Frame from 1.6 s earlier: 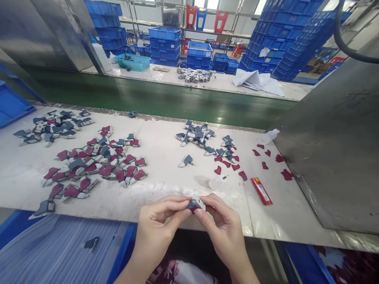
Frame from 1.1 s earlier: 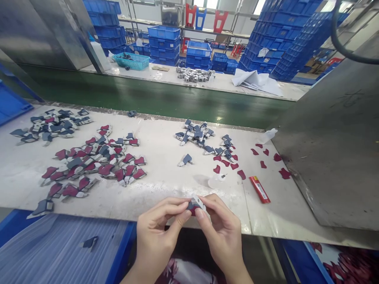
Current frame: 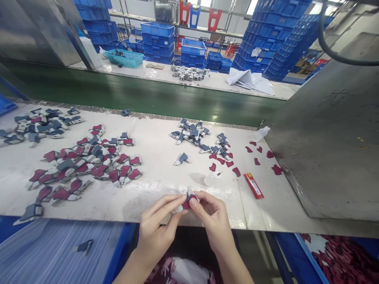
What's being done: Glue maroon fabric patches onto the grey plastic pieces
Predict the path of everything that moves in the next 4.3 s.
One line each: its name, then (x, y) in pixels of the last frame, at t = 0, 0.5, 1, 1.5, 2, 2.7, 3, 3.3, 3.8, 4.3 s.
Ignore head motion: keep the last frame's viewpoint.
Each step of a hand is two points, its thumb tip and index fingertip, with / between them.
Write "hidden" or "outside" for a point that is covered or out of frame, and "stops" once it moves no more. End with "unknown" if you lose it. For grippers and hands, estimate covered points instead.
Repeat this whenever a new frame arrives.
grey plastic piece with maroon patch: (189, 202) (189, 217) (187, 215) (186, 212) (190, 211) (190, 203) (183, 197) (181, 194) stops
left hand: (182, 209)/(190, 199) (182, 217)/(191, 212) (180, 214)/(190, 208) (181, 207)/(187, 207) (183, 201)/(183, 208) (187, 203)/(185, 202) (179, 197)/(173, 199) (177, 200)/(166, 192) (178, 197)/(166, 184) (187, 200)/(184, 186)
right hand: (191, 200)/(186, 198) (186, 222)/(190, 212) (183, 219)/(192, 207) (184, 214)/(191, 207) (181, 216)/(187, 205) (181, 206)/(186, 195) (186, 202)/(187, 189) (189, 201)/(187, 188) (189, 199)/(187, 189) (182, 202)/(186, 187)

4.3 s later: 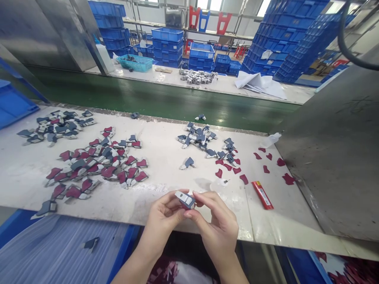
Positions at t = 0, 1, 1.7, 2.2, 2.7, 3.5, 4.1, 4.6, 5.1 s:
grey plastic piece with maroon patch: (185, 200) (38, 117) hidden hidden hidden hidden hidden hidden hidden
grey plastic piece: (201, 118) (201, 118) (178, 100) (191, 160) (187, 196) (191, 198) (186, 182) stops
grey plastic piece: hidden hidden (261, 119) (261, 119) (261, 119) (261, 119) (261, 119) (219, 115) (210, 143)
clear plastic glue bottle: (218, 186) (218, 186) (228, 193) (236, 197) (233, 207) (237, 206) stops
left hand: (192, 207)/(189, 192) (41, 115)/(33, 116) (175, 111)/(174, 109) (181, 162)/(183, 160) (184, 200)/(184, 197) (181, 198)/(188, 206) (174, 186)/(187, 181) (221, 114)/(219, 110) (213, 145)/(210, 146)

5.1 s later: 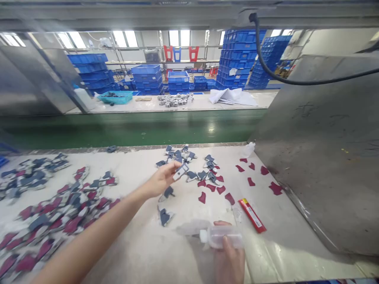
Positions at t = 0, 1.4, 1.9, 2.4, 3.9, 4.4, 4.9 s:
grey plastic piece: (181, 171) (173, 248) stops
clear plastic glue bottle: (223, 237) (198, 261) (200, 260) (207, 254) (198, 255) (205, 258) (216, 241)
left hand: (185, 172)/(185, 172) (166, 253)/(173, 246) stops
right hand: (225, 234)/(215, 225) (189, 259)/(193, 248) (193, 256)/(194, 248) (200, 250)/(203, 242) (192, 251)/(193, 245) (200, 249)/(199, 250) (210, 235)/(217, 232)

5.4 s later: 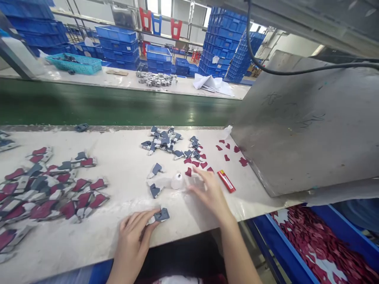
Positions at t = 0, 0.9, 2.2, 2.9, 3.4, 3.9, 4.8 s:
grey plastic piece: (160, 215) (170, 210) (170, 214) (170, 220) (172, 223) (172, 222) (169, 221)
maroon fabric patch: (210, 170) (174, 211) (174, 213) (172, 225) (173, 229) (172, 229) (171, 223)
left hand: (156, 222)/(161, 212) (169, 222)/(166, 203) (170, 222)/(169, 209) (169, 229)/(171, 215) (171, 233)/(172, 216) (172, 234)/(172, 218) (171, 232)/(170, 214)
right hand: (189, 184)/(191, 167) (178, 212)/(181, 212) (178, 217)/(178, 219) (177, 223)/(172, 214) (177, 223)/(172, 215) (177, 222)/(171, 214) (176, 214)/(171, 211)

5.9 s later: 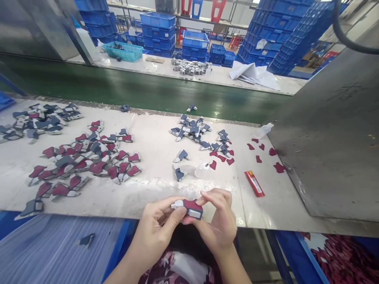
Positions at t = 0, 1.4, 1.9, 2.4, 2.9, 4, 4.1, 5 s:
grey plastic piece: (189, 208) (174, 205) (81, 155) hidden hidden hidden hidden hidden
grey plastic piece: (192, 108) (192, 108) (192, 108) (151, 94) (169, 131) (185, 195) stops
clear plastic glue bottle: (201, 171) (201, 171) (201, 171) (201, 171) (228, 190) (216, 199) (216, 199) (219, 200)
maroon fabric patch: (192, 205) (177, 206) hidden hidden hidden hidden hidden hidden
left hand: (188, 205)/(195, 203) (180, 210)/(182, 199) (93, 149)/(91, 149) (151, 102)/(148, 98) (165, 127)/(167, 137) (184, 198)/(186, 191) stops
right hand: (191, 207)/(200, 196) (182, 209)/(180, 215) (206, 188)/(207, 187) (193, 185)/(193, 171) (215, 188)/(225, 178) (206, 196)/(208, 189) (206, 196)/(208, 190) (210, 196)/(210, 192)

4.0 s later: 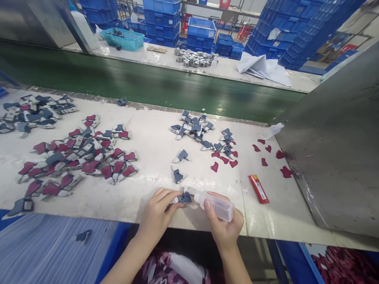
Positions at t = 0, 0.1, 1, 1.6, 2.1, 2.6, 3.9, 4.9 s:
clear plastic glue bottle: (217, 207) (217, 206) (220, 208) (228, 210) (211, 205) (210, 204) (224, 209) (249, 183)
right hand: (205, 202)/(208, 195) (205, 202)/(209, 196) (210, 203)/(211, 198) (217, 202)/(217, 200) (202, 200)/(202, 196) (202, 200)/(201, 196) (216, 203)/(215, 202) (212, 178)/(212, 167)

